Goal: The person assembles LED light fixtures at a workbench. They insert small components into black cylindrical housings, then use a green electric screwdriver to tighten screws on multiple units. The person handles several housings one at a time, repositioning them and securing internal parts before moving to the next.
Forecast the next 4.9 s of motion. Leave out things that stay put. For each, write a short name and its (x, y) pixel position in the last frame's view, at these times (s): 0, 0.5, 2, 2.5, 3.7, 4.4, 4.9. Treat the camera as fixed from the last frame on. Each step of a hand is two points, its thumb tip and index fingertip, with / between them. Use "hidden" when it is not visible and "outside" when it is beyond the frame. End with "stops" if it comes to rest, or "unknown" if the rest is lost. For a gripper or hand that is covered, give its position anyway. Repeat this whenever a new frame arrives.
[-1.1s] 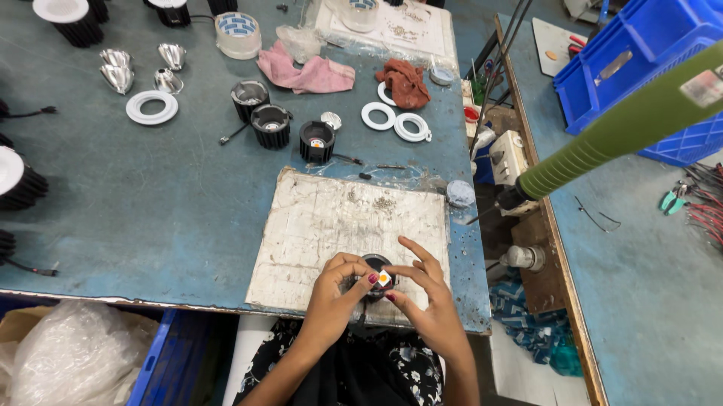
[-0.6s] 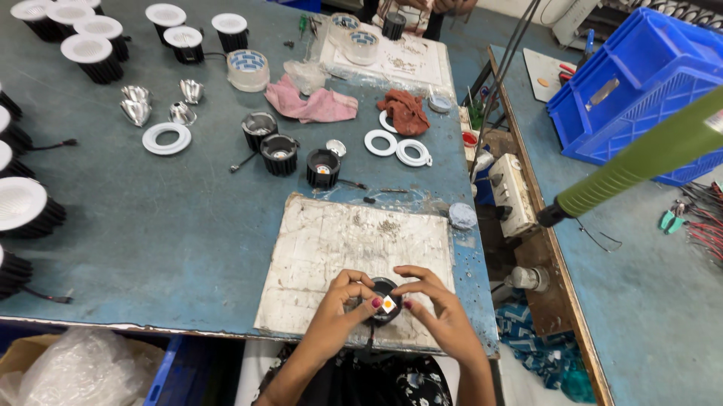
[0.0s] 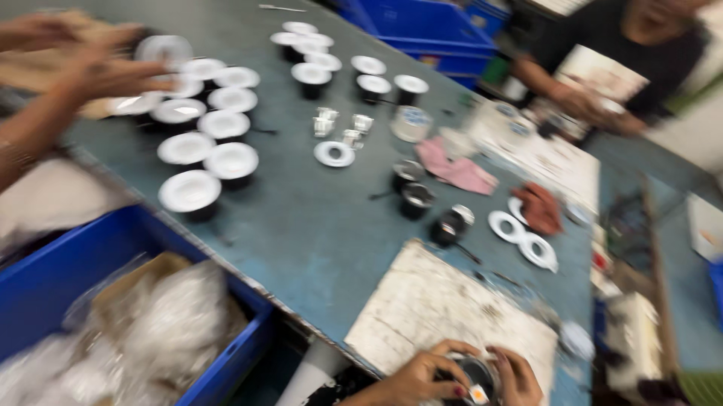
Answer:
white square LED chip with orange center: (478, 394) hidden (460, 379) (462, 378) (476, 382) stops
left hand: (461, 392)/(462, 393) (461, 390)/(463, 391) (452, 379)/(453, 379) (452, 375)/(455, 377) (458, 381)/(459, 380) (457, 383)/(465, 371) (455, 383)/(464, 373)
right hand: (503, 343)/(492, 334) (497, 345)/(483, 343) (483, 354)/(467, 353) stops

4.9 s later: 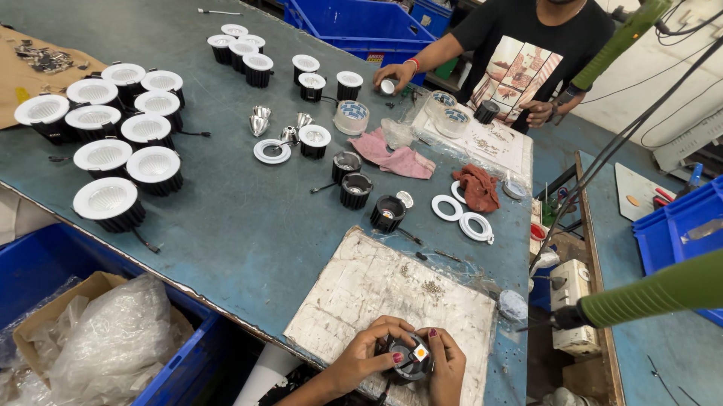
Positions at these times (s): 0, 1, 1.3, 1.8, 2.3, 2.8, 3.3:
left hand: (398, 358)/(408, 348) (399, 359)/(408, 349) (399, 359)/(409, 348) (399, 358)/(409, 348) (398, 359)/(408, 347) (400, 358)/(409, 346) (368, 247)/(372, 229)

